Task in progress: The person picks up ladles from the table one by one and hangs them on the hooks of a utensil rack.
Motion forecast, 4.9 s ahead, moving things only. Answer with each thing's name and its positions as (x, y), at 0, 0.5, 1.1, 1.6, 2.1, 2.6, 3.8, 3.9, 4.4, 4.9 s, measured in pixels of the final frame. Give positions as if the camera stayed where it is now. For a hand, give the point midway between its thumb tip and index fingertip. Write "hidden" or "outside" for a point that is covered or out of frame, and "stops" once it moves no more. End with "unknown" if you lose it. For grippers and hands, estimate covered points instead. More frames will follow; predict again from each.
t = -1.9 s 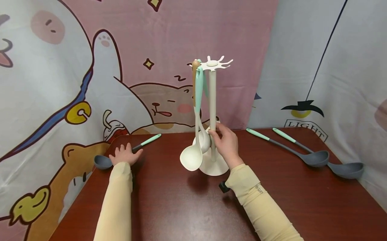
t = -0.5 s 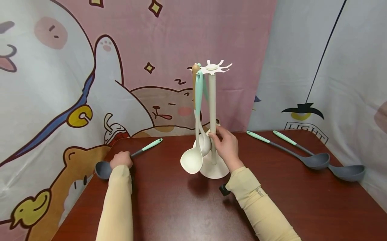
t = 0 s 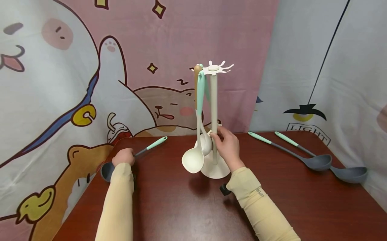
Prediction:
grey ladle with mint handle: (134, 155) (143, 141) (153, 126) (162, 117) (164, 112) (172, 107) (198, 125) (198, 127) (198, 129) (202, 129)
left hand: (134, 157) (144, 145) (155, 131) (166, 125) (170, 122) (179, 121) (202, 137) (202, 138) (203, 141) (207, 141)

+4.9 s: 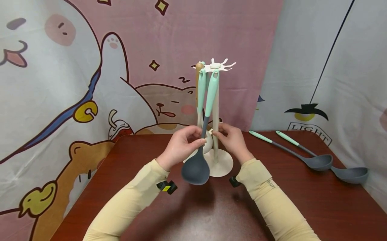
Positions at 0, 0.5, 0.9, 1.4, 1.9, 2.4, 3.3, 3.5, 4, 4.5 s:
grey ladle with mint handle: (204, 127) (204, 125) (209, 118) stops
left hand: (208, 139) (204, 132) (185, 122) (175, 116) (176, 108) (183, 92) (197, 72) (200, 70) stops
right hand: (216, 130) (216, 131) (215, 131) (215, 131) (215, 132) (222, 135) (243, 143) (249, 144) (263, 144) (275, 143)

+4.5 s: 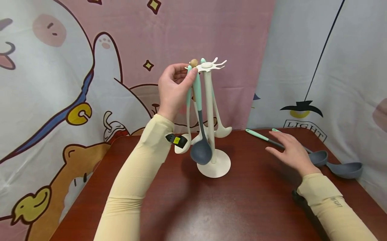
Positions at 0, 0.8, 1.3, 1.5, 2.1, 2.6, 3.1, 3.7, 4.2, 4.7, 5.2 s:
grey ladle with mint handle: (286, 148) (286, 148) (286, 148) (286, 148) (286, 148) (284, 148) (275, 138) (266, 128) (260, 117) (256, 107) (252, 102)
right hand: (271, 141) (277, 141) (281, 143) (280, 144) (283, 147) (283, 148) (276, 138) (268, 128) (263, 118) (259, 110) (255, 107)

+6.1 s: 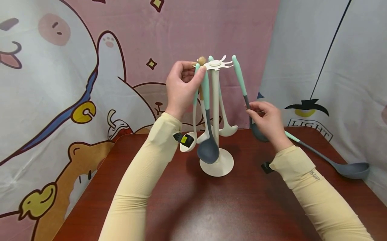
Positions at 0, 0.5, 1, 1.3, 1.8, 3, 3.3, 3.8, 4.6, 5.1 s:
grey ladle with mint handle: (247, 102) (240, 105) (230, 109) stops
grey ladle with mint handle: (318, 153) (318, 153) (318, 153) (318, 153) (318, 153) (318, 153) (318, 153) (320, 152) (305, 144) (287, 132)
right hand: (250, 108) (243, 113) (247, 117) (252, 122) (269, 132) (300, 143) (306, 145) (316, 153) (304, 143) (287, 129)

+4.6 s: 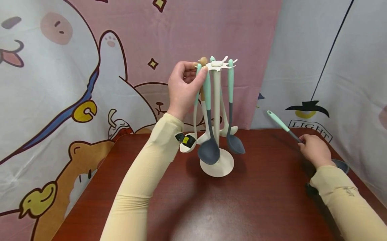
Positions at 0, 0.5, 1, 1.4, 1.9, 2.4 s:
grey ladle with mint handle: (305, 145) (288, 133) (276, 118) (264, 113) (254, 113) hidden
right hand: (304, 144) (288, 130) (278, 120) (266, 117) (257, 118) unknown

